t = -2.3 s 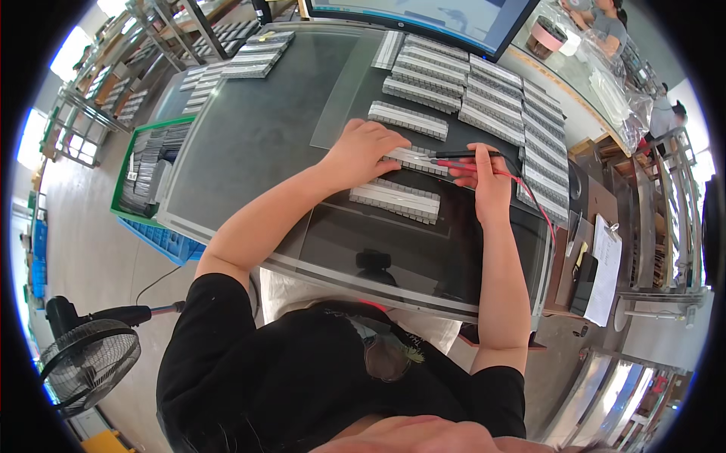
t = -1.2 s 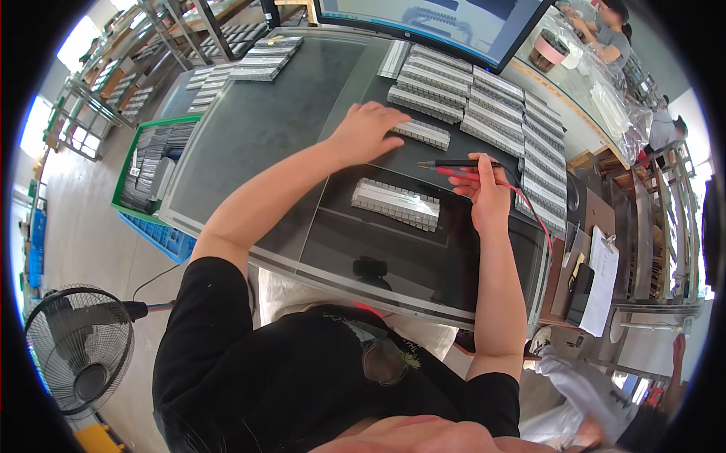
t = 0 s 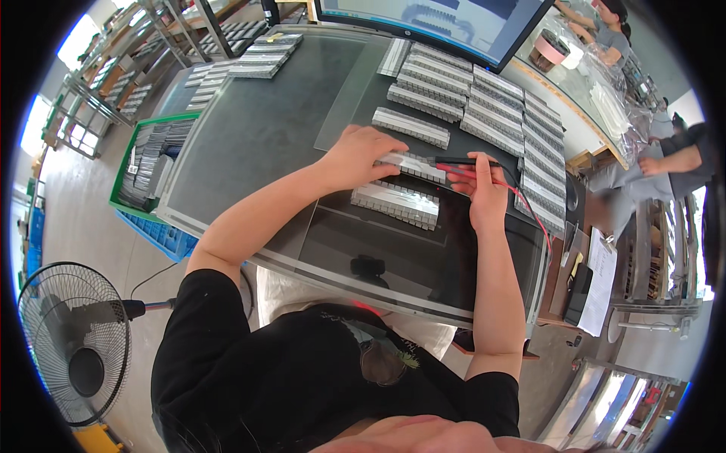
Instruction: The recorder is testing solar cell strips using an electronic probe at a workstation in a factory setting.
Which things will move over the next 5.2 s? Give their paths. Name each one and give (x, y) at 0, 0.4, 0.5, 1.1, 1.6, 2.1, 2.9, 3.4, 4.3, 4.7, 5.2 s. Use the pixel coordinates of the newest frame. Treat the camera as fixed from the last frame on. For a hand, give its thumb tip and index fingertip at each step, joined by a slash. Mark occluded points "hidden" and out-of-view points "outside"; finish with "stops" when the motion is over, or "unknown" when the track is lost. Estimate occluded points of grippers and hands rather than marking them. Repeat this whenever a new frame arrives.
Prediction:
silver solar cell strip: (408, 165) (399, 201) (396, 202) (396, 202) (396, 202) hidden hidden hidden hidden hidden hidden
silver solar cell strip: (412, 126) (412, 126) (412, 126) (409, 149) (410, 162) (398, 203) (396, 203) (396, 203) hidden hidden hidden
silver solar cell strip: hidden hidden hidden (413, 126) (413, 126) (413, 126) (409, 138) (405, 158) (396, 203) stops
silver solar cell strip: hidden hidden hidden hidden hidden hidden (415, 126) (415, 126) (415, 126) (414, 130) (411, 164)
left hand: (393, 174)/(402, 152) (387, 198)/(399, 175) (393, 172)/(403, 151) (395, 156)/(408, 135) (394, 168)/(407, 149) (381, 209)/(394, 187) (395, 147)/(407, 127) unknown

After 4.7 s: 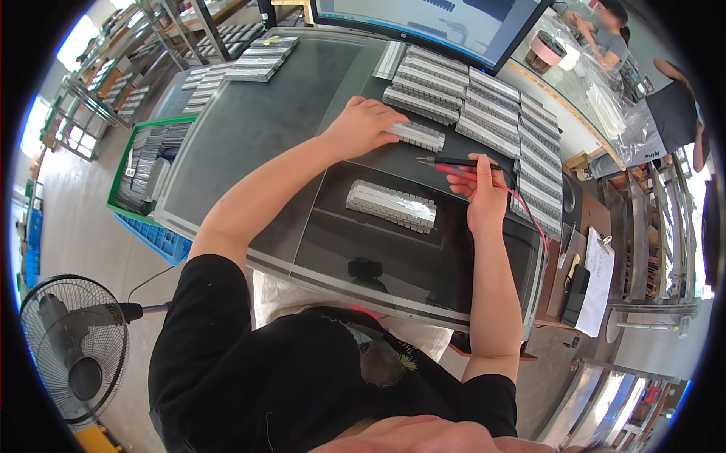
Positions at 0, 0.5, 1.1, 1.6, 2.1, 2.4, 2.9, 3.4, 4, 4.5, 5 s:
red and black test probes: (462, 166) (457, 169) (462, 168) (460, 169) (459, 170) (458, 170) (461, 165) (452, 169) (452, 168) (452, 168) (447, 171)
silver solar cell strip: (410, 133) (407, 166) (402, 192) (391, 204) (391, 204) (391, 204) (391, 204) hidden hidden hidden hidden
silver solar cell strip: hidden (409, 129) (409, 129) (407, 131) (407, 153) (407, 166) (401, 167) hidden hidden hidden hidden
stack of solar cell strips: hidden hidden hidden hidden hidden hidden hidden (392, 205) (388, 208) (388, 211) (389, 220)
left hand: (391, 140)/(404, 122) (392, 172)/(404, 152) (383, 199)/(396, 176) (394, 143)/(403, 124) unknown

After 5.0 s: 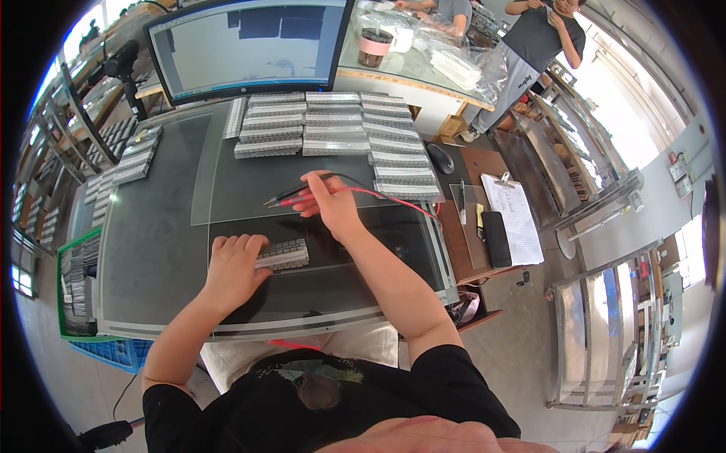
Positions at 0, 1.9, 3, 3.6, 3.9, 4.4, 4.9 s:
red and black test probes: (303, 194) (295, 204) (296, 207) (294, 207) (296, 211) (296, 211) (282, 242)
stack of solar cell strips: (272, 257) (147, 253) (145, 249) (140, 229) (129, 198) (127, 189) (124, 188)
left hand: (265, 274)/(263, 244) (146, 267)/(152, 235) (144, 259)/(145, 230) (139, 243)/(142, 228) (127, 209)/(132, 194) (126, 198)/(131, 186) (178, 225)/(181, 211)
right hand: (312, 176)/(304, 180) (311, 186)/(299, 190) (311, 187)/(299, 190) (312, 187)/(301, 191) (313, 190)/(302, 193) (315, 190)/(302, 195) (282, 233)/(278, 234)

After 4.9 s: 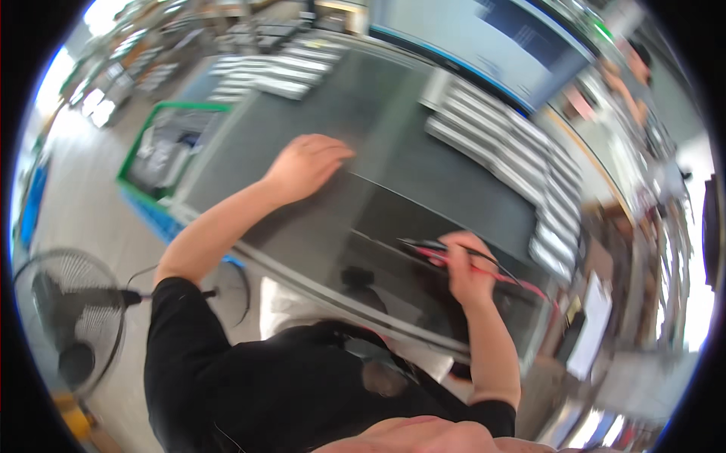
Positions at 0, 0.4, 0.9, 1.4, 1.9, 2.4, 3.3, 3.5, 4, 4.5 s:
red and black test probes: (445, 253) (442, 303) (430, 312) (439, 295) (443, 255) (444, 230) (499, 211) (507, 215) (499, 219) (500, 216)
stack of solar cell strips: (551, 260) (551, 260) (551, 268) (527, 258) (476, 196) (472, 186) stops
left hand: (335, 164)/(348, 153) (494, 251)/(513, 246) (536, 272)/(552, 267) (505, 258)/(521, 255) (448, 196)/(468, 190) (448, 181)/(464, 161) (437, 216)/(456, 196) (441, 216)/(459, 195) (437, 215)/(452, 195) (440, 215)/(453, 195)
right hand: (450, 245)/(445, 243) (410, 294)/(422, 294) (409, 305)/(422, 303) (414, 292)/(421, 296) (451, 235)/(436, 245) (466, 216)/(453, 210) (531, 210)/(514, 205) (536, 210)/(520, 207) (521, 205)/(507, 209) (522, 205)/(509, 206)

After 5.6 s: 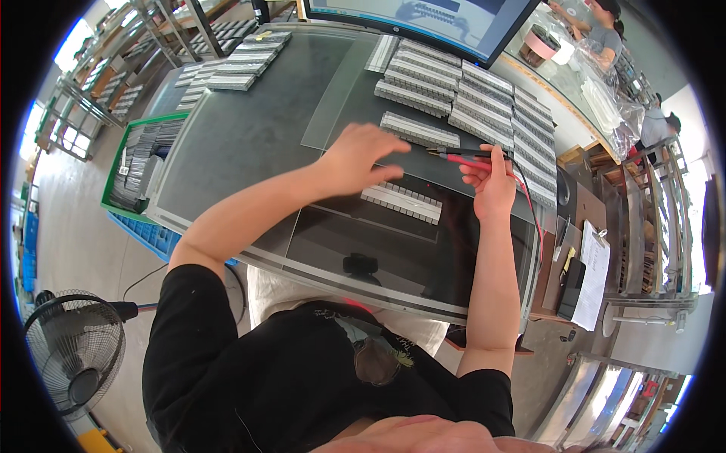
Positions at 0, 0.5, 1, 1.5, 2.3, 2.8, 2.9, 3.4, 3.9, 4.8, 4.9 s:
silver solar cell strip: (420, 130) (421, 133) (421, 133) (408, 161) (401, 200) (399, 201) (399, 201) (399, 201) hidden hidden hidden
silver solar cell strip: hidden hidden hidden (418, 130) (418, 130) (420, 133) (411, 148) (408, 163) (401, 201) stops
left hand: (394, 174)/(404, 148) (404, 141)/(414, 115) (401, 143)/(410, 116) (391, 170)/(399, 145) (382, 202)/(394, 175) (396, 141)/(404, 118) (395, 153)/(404, 128) (388, 169)/(398, 146) (384, 206)/(397, 181) (400, 142)/(409, 119) (402, 140)/(410, 117)

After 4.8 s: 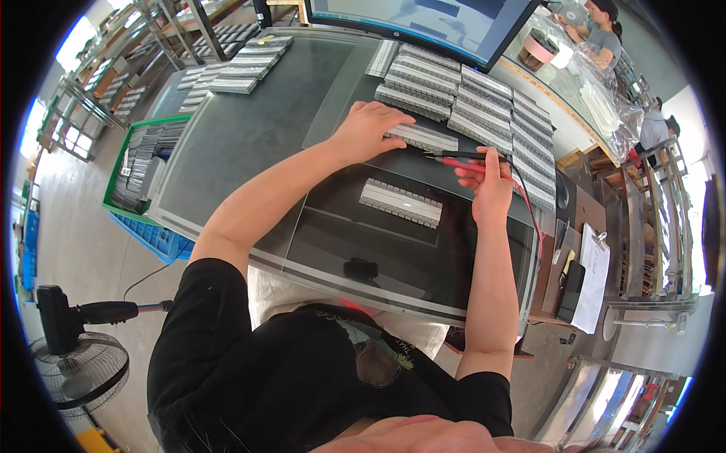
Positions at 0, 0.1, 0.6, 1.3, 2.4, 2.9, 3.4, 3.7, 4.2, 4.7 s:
silver solar cell strip: (420, 137) (419, 136) (412, 158) (409, 163) (400, 202) (400, 202) hidden hidden hidden hidden
silver solar cell strip: hidden hidden (419, 133) (419, 133) (420, 137) (410, 165) (404, 202) stops
silver solar cell strip: hidden hidden hidden hidden hidden (418, 134) (418, 134) (418, 134) (418, 138) (416, 157)
left hand: (401, 146)/(409, 123) (402, 144)/(410, 121) (393, 164)/(405, 139) (388, 170)/(397, 147) (395, 147)/(408, 123) (389, 171)/(401, 149) (381, 206)/(393, 181) (390, 181)/(401, 156) (397, 146)/(409, 123) (396, 159)/(408, 134)
right hand: (493, 149)/(478, 152) (494, 149)/(480, 151) (494, 149)/(478, 151) (480, 149)/(466, 154) (497, 149)/(481, 151) (479, 149)/(467, 154) (489, 148)/(473, 152) (488, 148)/(473, 152) (490, 148)/(475, 151) (508, 151)/(493, 150)

